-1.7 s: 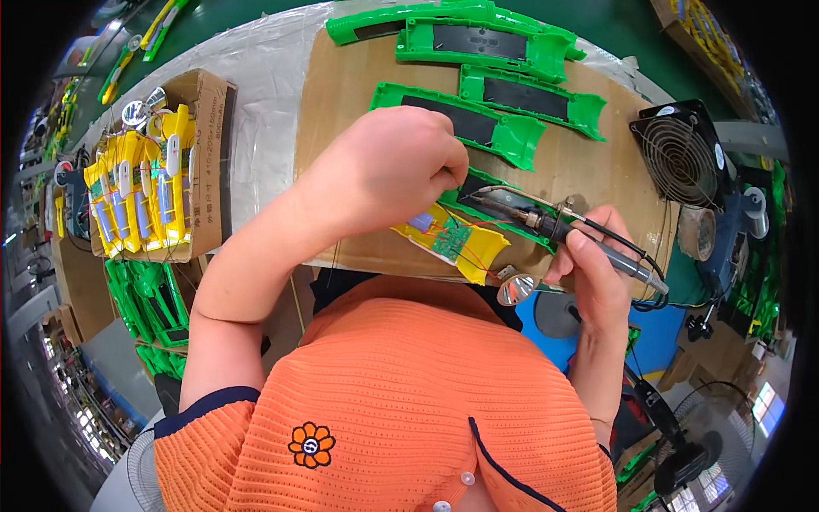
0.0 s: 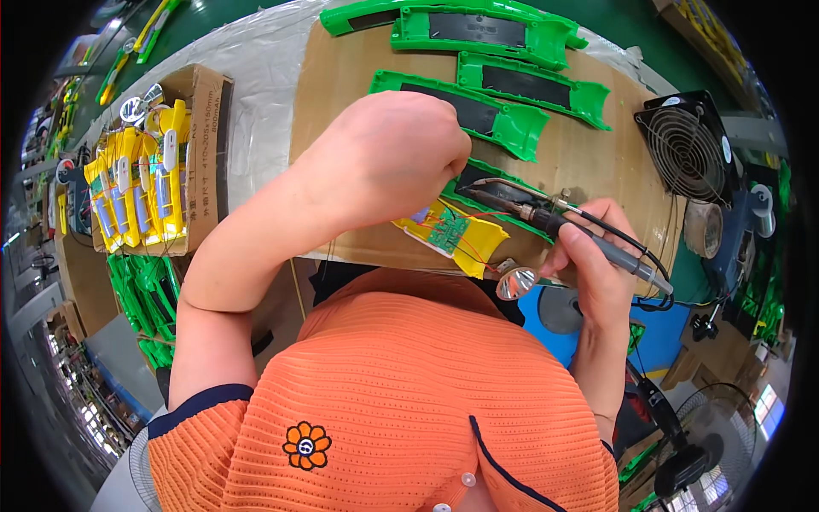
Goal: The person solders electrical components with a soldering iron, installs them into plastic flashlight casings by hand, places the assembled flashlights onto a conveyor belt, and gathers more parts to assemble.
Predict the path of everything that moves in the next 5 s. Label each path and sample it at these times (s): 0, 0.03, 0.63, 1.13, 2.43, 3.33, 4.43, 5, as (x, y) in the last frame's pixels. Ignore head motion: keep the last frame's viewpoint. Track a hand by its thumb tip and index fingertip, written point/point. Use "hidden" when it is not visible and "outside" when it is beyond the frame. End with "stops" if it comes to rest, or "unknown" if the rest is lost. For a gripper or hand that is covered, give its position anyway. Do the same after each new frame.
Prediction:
soldering iron: (553, 225) (553, 226) (577, 231) (594, 240) (585, 246) (605, 248) (614, 242) (581, 278)
yellow flashlight half with circuit board and reflector: (450, 233) (450, 233) (450, 233) (450, 233) (450, 233) (450, 233) (450, 233) (441, 208)
left hand: (443, 163)/(439, 163) (443, 162)/(439, 163) (440, 165)/(437, 165) (441, 169)/(437, 166) (484, 203)/(477, 200) (488, 200)/(474, 197) (412, 152)/(428, 145) (383, 232)/(395, 215)
right hand: (568, 230)/(573, 222) (567, 229)/(572, 221) (595, 237)/(599, 231) (610, 251)/(611, 243) (598, 257)/(612, 247) (611, 260)/(620, 253) (636, 258)/(629, 254) (604, 286)/(600, 284)

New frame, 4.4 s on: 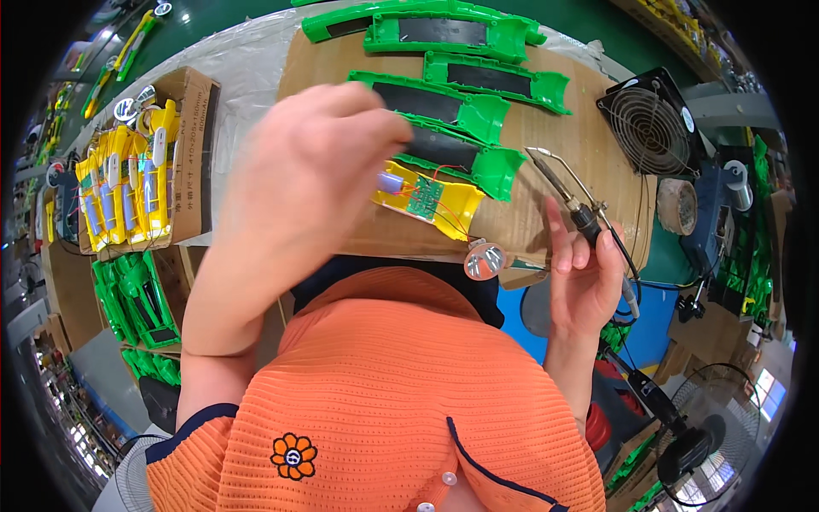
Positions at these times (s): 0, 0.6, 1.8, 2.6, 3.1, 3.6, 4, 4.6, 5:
soldering iron: (585, 220) (554, 256) (507, 258) (581, 226) (607, 208) (602, 206) (595, 218) (554, 183) (596, 221)
yellow flashlight half with circuit board and reflector: (425, 198) (408, 197) (437, 202) (439, 200) (439, 200) (460, 115) outside outside outside
green flashlight casing with black panel: (450, 155) (450, 155) (450, 155) (450, 155) (450, 155) (463, 59) outside outside outside
left hand: (379, 137)/(395, 130) (355, 217)/(366, 199) (396, 204)/(401, 195) (393, 207)/(396, 200) (425, 142)/(420, 132) (392, 126)/(398, 52) outside (256, 16)/(260, 10) outside
right hand: (608, 233)/(601, 230) (578, 261)/(574, 261) (524, 265)/(538, 260) (594, 238)/(592, 232) (625, 223)/(612, 229) (619, 218)/(604, 236) (610, 230)/(603, 238) (562, 197)/(555, 193) (607, 233)/(607, 230)

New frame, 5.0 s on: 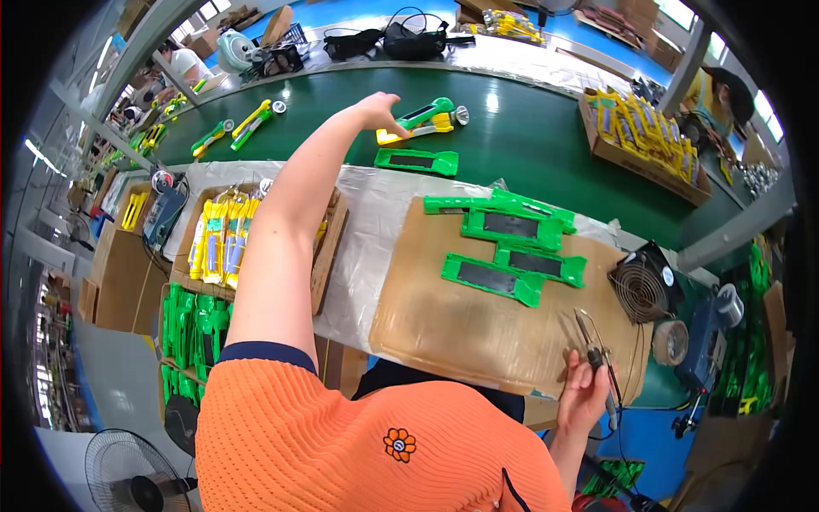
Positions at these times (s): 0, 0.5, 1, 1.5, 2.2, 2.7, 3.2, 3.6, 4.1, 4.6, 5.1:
soldering iron: (596, 360) (602, 367) (578, 355) (586, 343) (586, 345) (587, 343) (584, 344) (584, 346) (590, 359) (591, 359) (581, 356)
yellow flashlight half with circuit board and reflector: (417, 129) (408, 133) (386, 110) (468, 325) (462, 328) (459, 323) (463, 330) (474, 342) (483, 349) stops
green flashlight casing with black panel: (422, 114) (420, 110) (388, 95) (468, 311) (466, 312) (463, 308) (466, 315) (480, 325) (488, 329) (493, 309) (487, 308)
left hand: (405, 133)/(398, 100) (411, 135)/(413, 116) (372, 120)/(373, 97) (428, 321)/(458, 283) (423, 321)/(453, 282) (414, 310)/(453, 282) (424, 318)/(452, 288) (436, 329)/(463, 299) (443, 335)/(480, 304) (469, 293)/(472, 279) (441, 297)/(446, 273)
right hand: (604, 368)/(604, 366) (610, 374)/(609, 370) (582, 362)/(583, 366) (591, 350)/(587, 350) (590, 352)/(584, 352) (590, 351)/(587, 349) (587, 350)/(584, 351) (586, 354)/(586, 355) (596, 367)/(598, 367) (604, 366)/(601, 365) (594, 361)/(592, 357)

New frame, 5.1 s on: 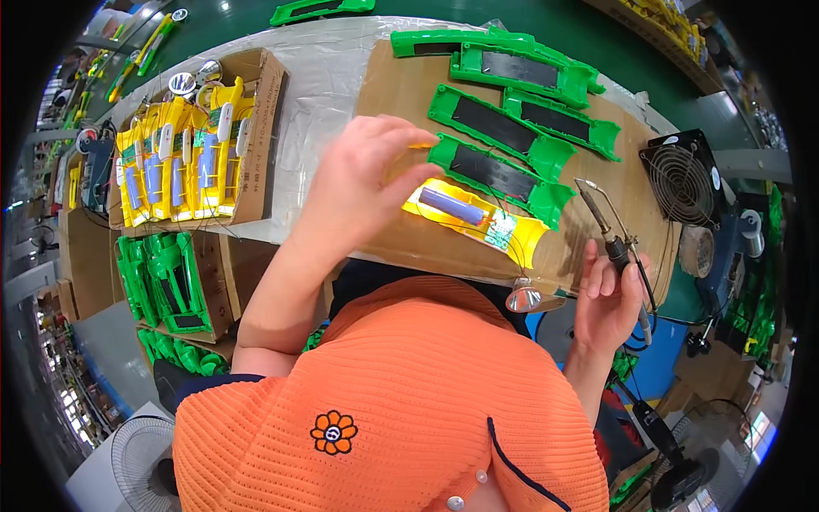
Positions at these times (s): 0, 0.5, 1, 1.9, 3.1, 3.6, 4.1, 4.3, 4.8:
soldering iron: (618, 253) (594, 221) (600, 239) (555, 225) (589, 235) (629, 245) (639, 250) stops
yellow flashlight half with circuit board and reflector: (473, 220) (473, 220) (473, 220) (473, 220) (473, 220) (473, 220) (473, 220) (508, 254) outside
green flashlight casing with black panel: (499, 179) (508, 180) (531, 203) (524, 204) (524, 204) (524, 204) (558, 237) (527, 226) outside
green flashlight casing with black panel: (499, 129) (499, 129) (499, 129) (499, 129) (499, 129) (499, 129) (499, 129) (475, 132) (473, 160)
left hand: (429, 166)/(433, 130) (437, 156)/(441, 145) (481, 169)/(483, 159) (475, 170)/(473, 168) (474, 167)/(469, 168) (475, 167)/(470, 164) (513, 203)/(521, 195) (465, 237)/(505, 201) (395, 7)/outside
right hand: (635, 264)/(631, 257) (611, 234)/(611, 230) (611, 250)/(613, 244) (568, 232)/(576, 233) (602, 244)/(604, 244) (640, 257)/(639, 252) (648, 263)/(643, 271) stops

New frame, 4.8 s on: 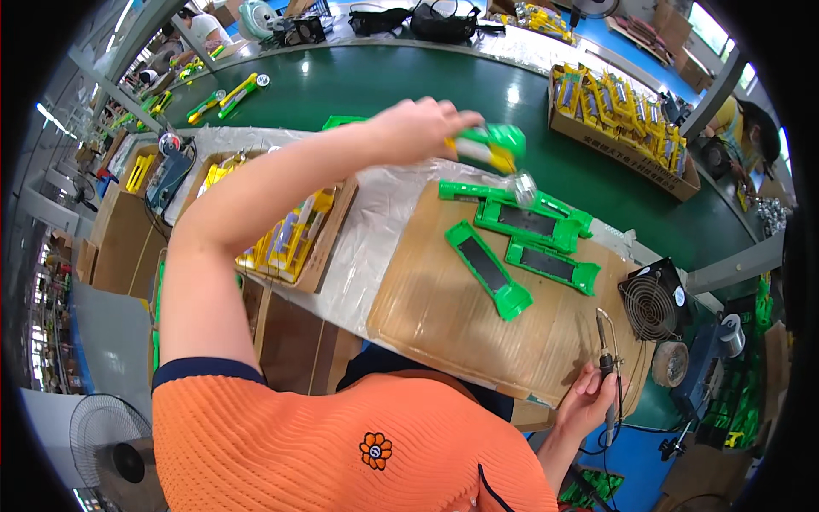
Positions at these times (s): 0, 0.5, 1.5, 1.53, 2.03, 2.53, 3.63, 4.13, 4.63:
yellow flashlight half with circuit board and reflector: (484, 152) (398, 99) stops
green flashlight casing with black panel: (489, 136) (400, 88) stops
cardboard box of yellow flashlight parts: (621, 128) (621, 128) (621, 128) (621, 128) (621, 128) (621, 128) (609, 116) (597, 83) (594, 76)
left hand: (448, 157)/(474, 124) (380, 92)/(381, 85) (507, 249)/(516, 238) (520, 220)/(534, 210) (566, 194)/(589, 192) (692, 81)/(704, 85) (594, 142)/(596, 138) (571, 100)/(578, 95) (594, 120)/(601, 119)
right hand: (614, 375)/(609, 382) (610, 376)/(609, 381) (620, 372)/(610, 383) (620, 371)/(610, 382) (612, 365)/(609, 375) (602, 371)/(602, 377) (608, 392)/(606, 381) stops

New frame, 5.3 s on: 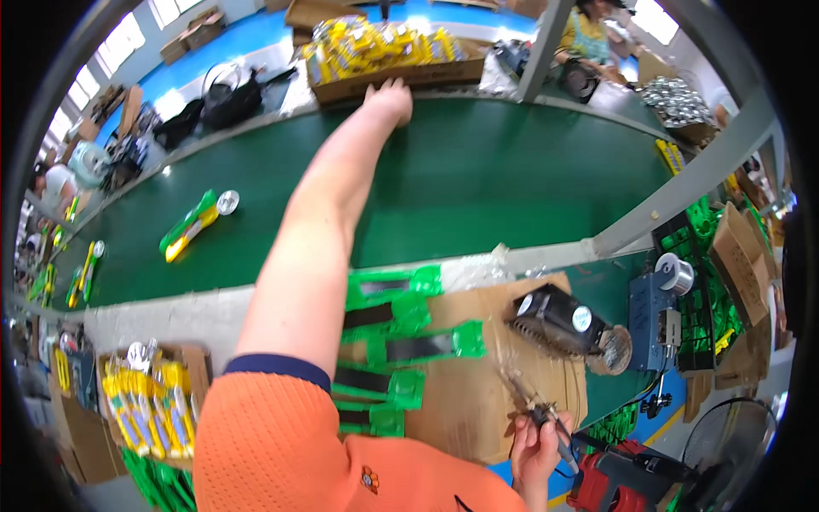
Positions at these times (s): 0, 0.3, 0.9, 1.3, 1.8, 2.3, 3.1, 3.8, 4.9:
soldering iron: (541, 416) (544, 405) (533, 397) (526, 384) (524, 387) (524, 355) (490, 359) (509, 374) (527, 362)
green flashlight casing with black panel: (298, 312) (298, 312) (298, 312) (298, 312) (298, 312) (298, 312) (339, 287) (384, 306) (380, 294)
left hand: (399, 105)/(404, 87) (372, 142)/(383, 115) (304, 444)/(311, 446) (334, 491)/(334, 488) (315, 440)/(316, 435) (278, 466)/(279, 456) (305, 308)/(318, 295) (368, 322)/(367, 305) (198, 416)/(182, 422)
right hand: (550, 423)/(554, 420) (554, 414)/(554, 414) (547, 404)/(546, 406) (537, 392)/(542, 383) (534, 397)/(536, 381) (508, 351)/(515, 341) (502, 371)/(510, 356) (520, 383)/(525, 370) (539, 370)/(535, 368)

